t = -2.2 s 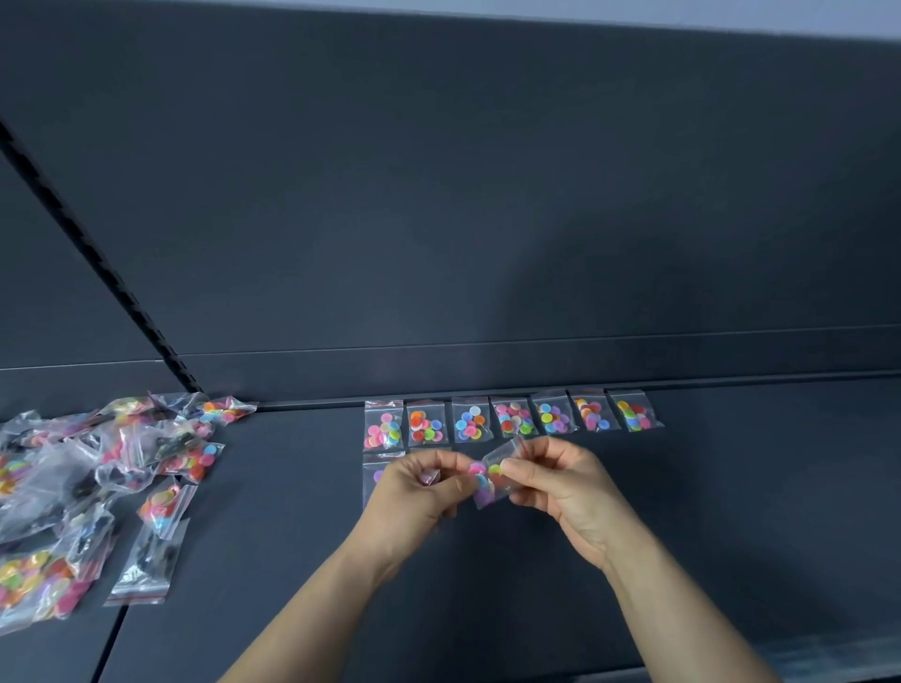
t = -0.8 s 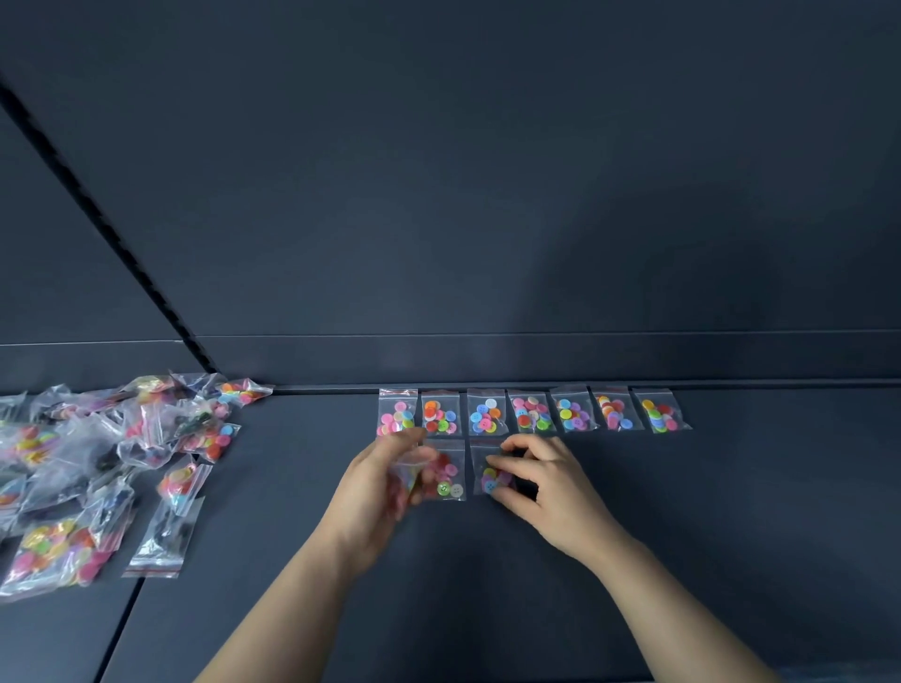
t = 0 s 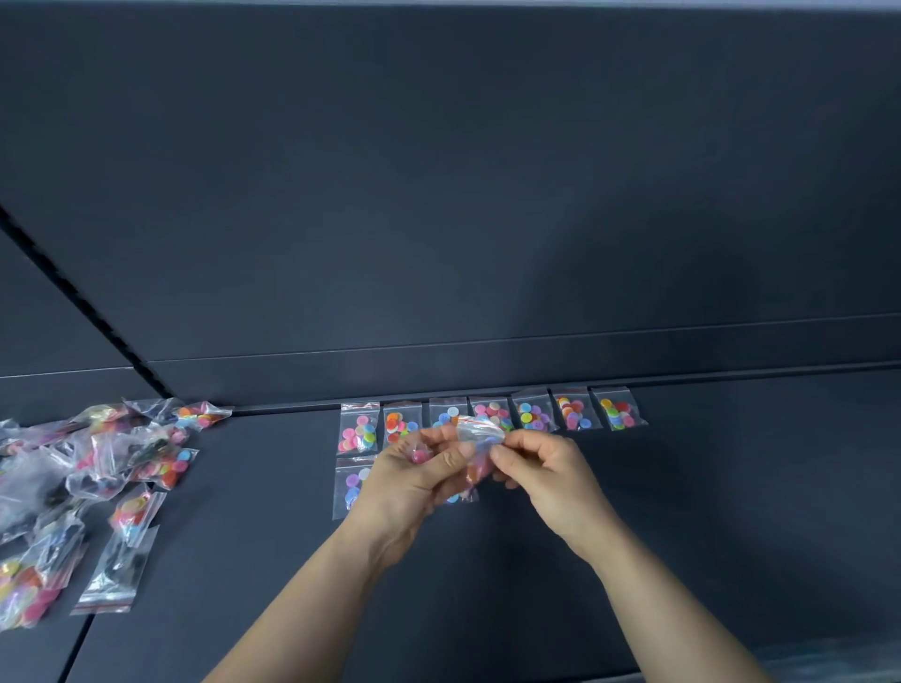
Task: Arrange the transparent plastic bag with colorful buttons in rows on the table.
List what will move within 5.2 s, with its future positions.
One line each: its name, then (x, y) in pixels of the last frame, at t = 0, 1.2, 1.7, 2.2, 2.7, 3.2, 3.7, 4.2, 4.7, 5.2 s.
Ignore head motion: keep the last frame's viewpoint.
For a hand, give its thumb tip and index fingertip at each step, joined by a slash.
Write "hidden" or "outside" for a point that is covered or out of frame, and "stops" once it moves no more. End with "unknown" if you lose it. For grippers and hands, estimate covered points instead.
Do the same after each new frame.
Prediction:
clear bag of green, blue and orange buttons: (479, 439) (495, 443) (502, 471) (503, 480) (507, 472) stops
clear bag of mostly red buttons: (414, 448) (456, 456) (456, 463) (456, 469) (455, 475) (539, 456) (563, 475) (561, 464) stops
left hand: (471, 448)/(469, 437) (502, 448)/(501, 454) (476, 447)/(480, 452) (467, 483)/(456, 462) (447, 454)/(458, 435) (517, 472)/(513, 451) (509, 484)/(505, 463) (516, 474)/(507, 459) (470, 450)/(472, 445) (90, 564)/(94, 563)
right hand: (491, 452)/(482, 463) (516, 465)/(515, 462) (525, 475)/(532, 466) (499, 485)/(495, 460) (512, 464)/(504, 446) (559, 438)/(553, 441) (566, 444)/(559, 428) (554, 469)/(555, 444) (562, 438)/(554, 422) (325, 441)/(314, 436)

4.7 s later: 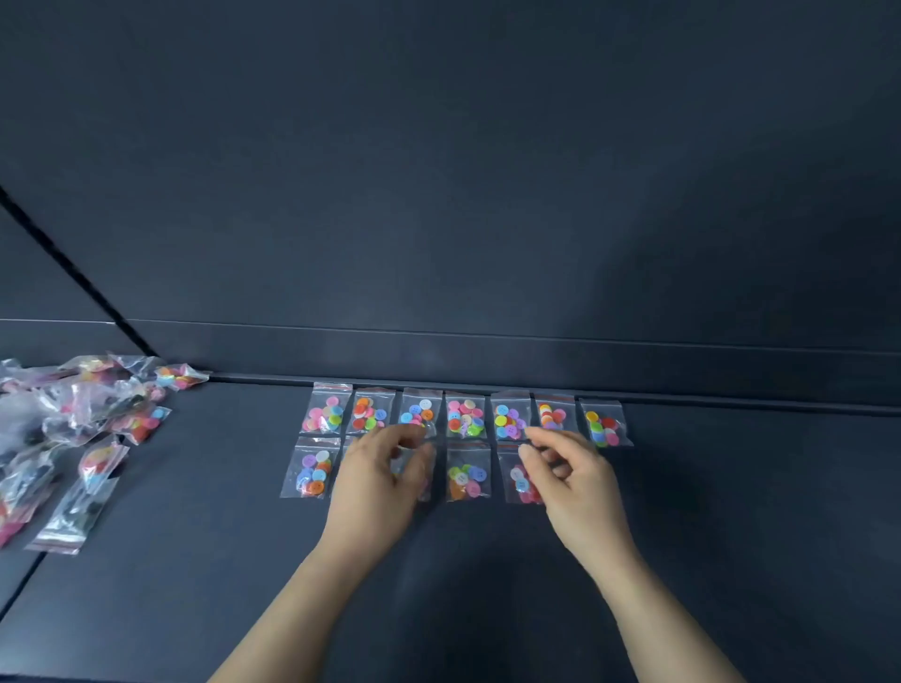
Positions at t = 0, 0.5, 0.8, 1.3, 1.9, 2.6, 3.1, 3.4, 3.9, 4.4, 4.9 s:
clear bag of red, white and green buttons: hidden outside outside outside outside outside outside (27, 619) outside (510, 605) (588, 511)
clear bag of orange, yellow and pink buttons: hidden outside outside outside outside (5, 510) (32, 549) (100, 655) outside (589, 632) (646, 529)
left hand: (425, 448)/(428, 443) (28, 506)/(30, 506) outside outside outside outside outside outside (336, 661)/outside (482, 561)/(479, 594) (533, 484)/(537, 491)
right hand: (527, 449)/(524, 430) (274, 419)/(263, 412) (19, 480)/outside outside outside outside outside (30, 646)/(38, 615) outside (530, 639)/(536, 619) (608, 528)/(611, 528)

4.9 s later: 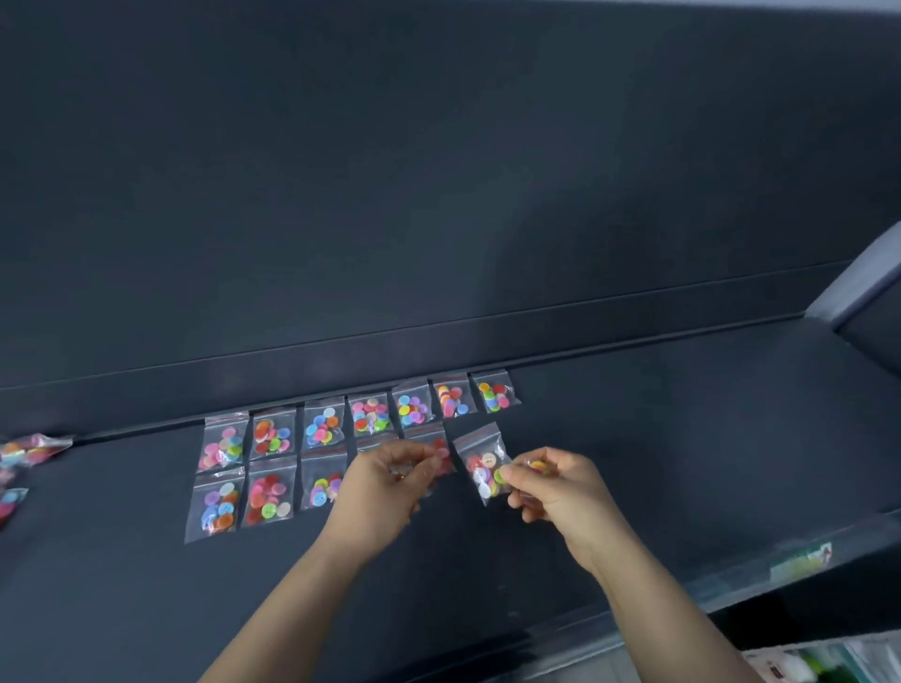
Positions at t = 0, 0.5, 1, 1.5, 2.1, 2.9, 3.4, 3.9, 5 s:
clear bag of red, white and green buttons: (486, 465) (484, 449) (473, 449) stops
clear bag of orange, yellow and pink buttons: (535, 466) (520, 454) (500, 459) (524, 428) (512, 427) (519, 443) (515, 442) stops
clear bag of orange and purple buttons: hidden hidden hidden (443, 459) hidden hidden hidden (450, 458) (212, 618)
left hand: (434, 455)/(439, 460) (437, 472)/(440, 434) (435, 473)/(444, 450) (474, 452)/(466, 443) (491, 422)/(489, 429) (482, 460)/(482, 443) (482, 458)/(482, 433) (435, 452)/(440, 436) (203, 606)/(205, 626)
right hand: (503, 474)/(507, 474) (499, 451)/(489, 427) (475, 454)/(463, 426) (516, 413)/(497, 405) (544, 434)/(537, 416) (535, 436)/(542, 425) (521, 439)/(513, 421) (517, 435)/(506, 423) (250, 561)/(237, 573)

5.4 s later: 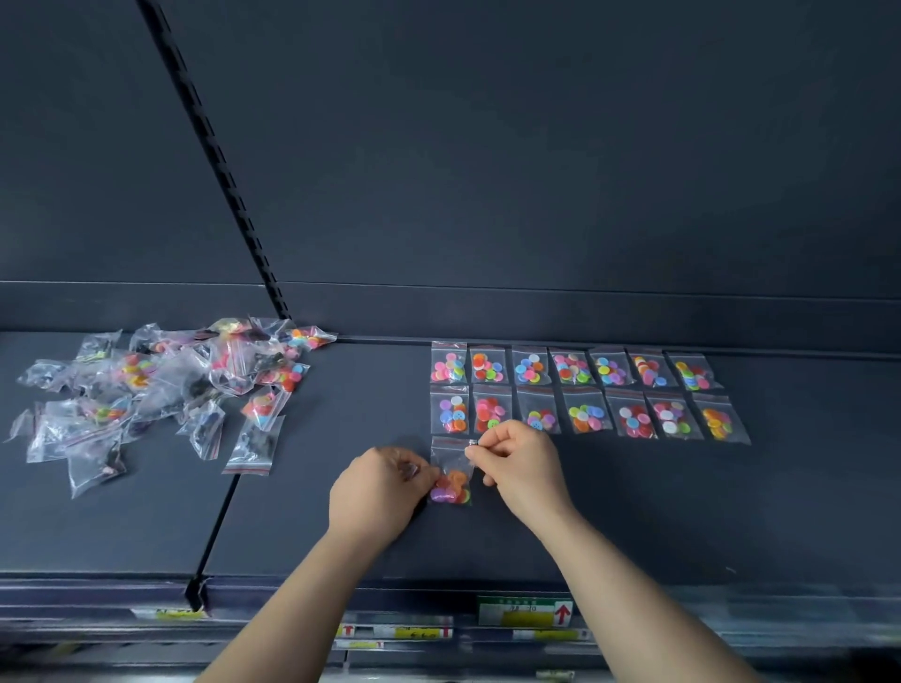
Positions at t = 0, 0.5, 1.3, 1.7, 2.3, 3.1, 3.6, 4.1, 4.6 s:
clear bag of green, yellow and pink buttons: (135, 370) (135, 370) (135, 370) (135, 370) (135, 370) (135, 370) (135, 370) (135, 370) (52, 359)
left hand: (437, 463)/(432, 478) (438, 461)/(408, 481) (504, 462)/(494, 449) (514, 474)/(507, 484) (460, 469)/(453, 443) (449, 463)/(441, 444) (163, 471)/(168, 460) (59, 372)/(61, 365) (17, 356)/(10, 358)
right hand: (471, 448)/(478, 452) (464, 444)/(475, 453) (525, 454)/(523, 458) (535, 443)/(531, 446) (512, 455)/(511, 435) (516, 448)/(515, 421) (361, 387)/(352, 378) (168, 357)/(155, 364) (149, 335)/(151, 332)

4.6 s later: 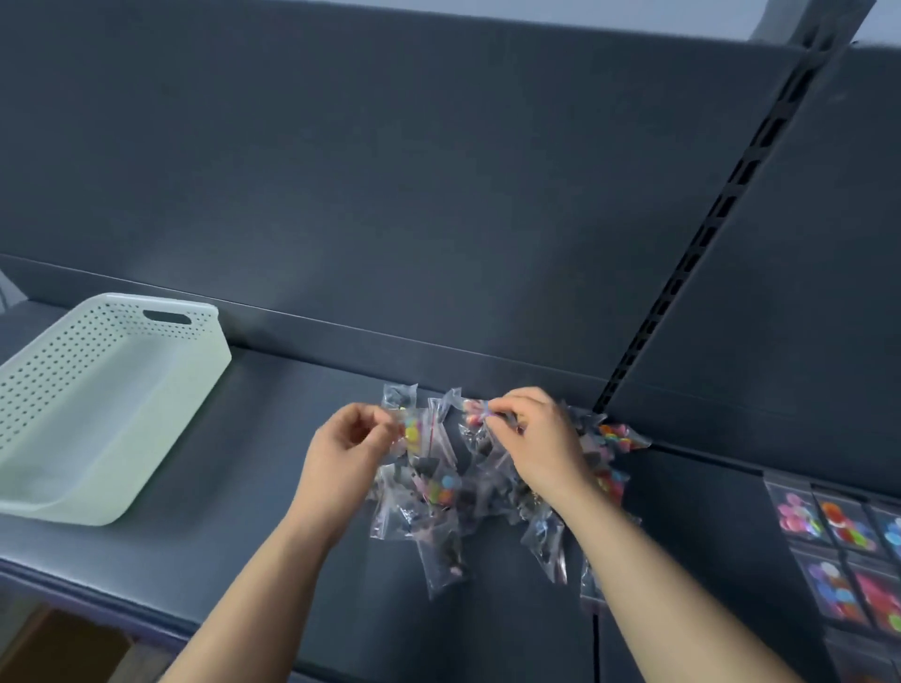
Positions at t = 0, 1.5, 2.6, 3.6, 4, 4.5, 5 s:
clear bag of yellow, orange and white buttons: hidden (505, 401) outside outside outside outside outside
clear bag of pink and purple buttons: (477, 413) (540, 449) outside outside outside outside outside
clear bag of blue, orange and pink buttons: (441, 489) (403, 429) outside outside outside outside hidden
left hand: (389, 427)/(394, 432) (396, 415)/(405, 430) outside outside outside outside outside
right hand: (487, 415)/(485, 410) (525, 402)/(520, 412) outside outside outside outside outside

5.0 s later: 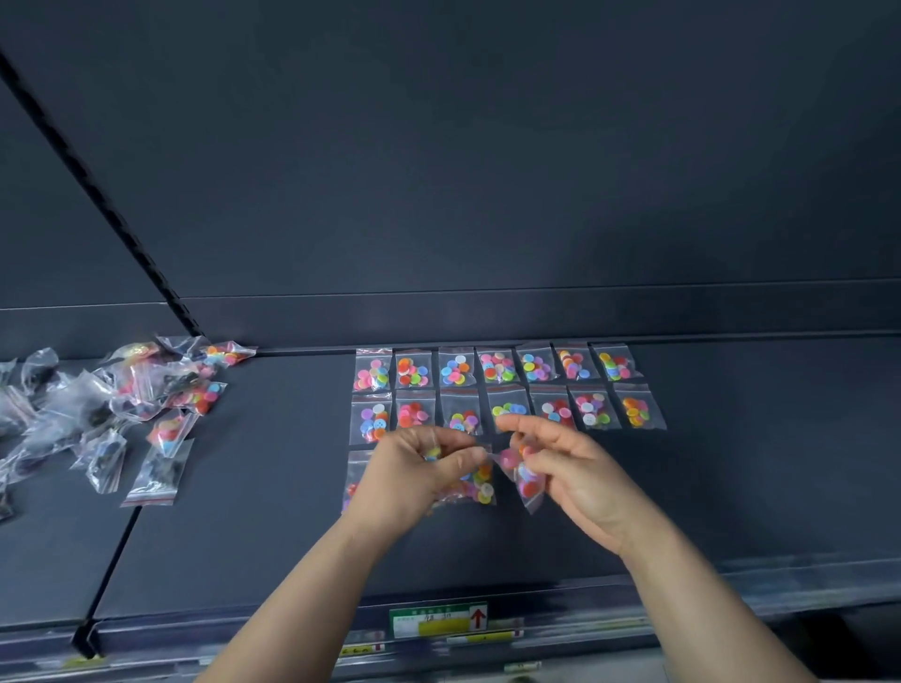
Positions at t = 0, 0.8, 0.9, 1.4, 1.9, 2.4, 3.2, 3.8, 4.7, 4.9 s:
clear bag of pink and purple buttons: (524, 473) (546, 476) (535, 478) (530, 472) (525, 473) (533, 477) stops
clear bag of green, yellow and pink buttons: hidden hidden hidden hidden hidden (525, 434) (606, 471) (615, 486) (571, 469) (573, 468)
clear bag of blue, orange and pink buttons: hidden hidden hidden hidden hidden (493, 438) (545, 438) (555, 451) hidden hidden
left hand: (480, 452)/(477, 449) (487, 468)/(486, 471) (482, 476)/(478, 466) (478, 479)/(476, 451) (481, 479)/(474, 453) (532, 441)/(525, 409) (588, 439)/(583, 422) (598, 450)/(588, 432) (535, 481)/(529, 452) (535, 481)/(528, 453)
right hand: (522, 462)/(494, 424) (552, 449)/(545, 448) (538, 452)/(529, 450) (528, 483)/(521, 454) (521, 482)/(516, 449) (562, 436)/(553, 443) (621, 453)/(618, 447) (619, 474)/(614, 472) (571, 470)/(565, 437) (571, 471)/(567, 437)

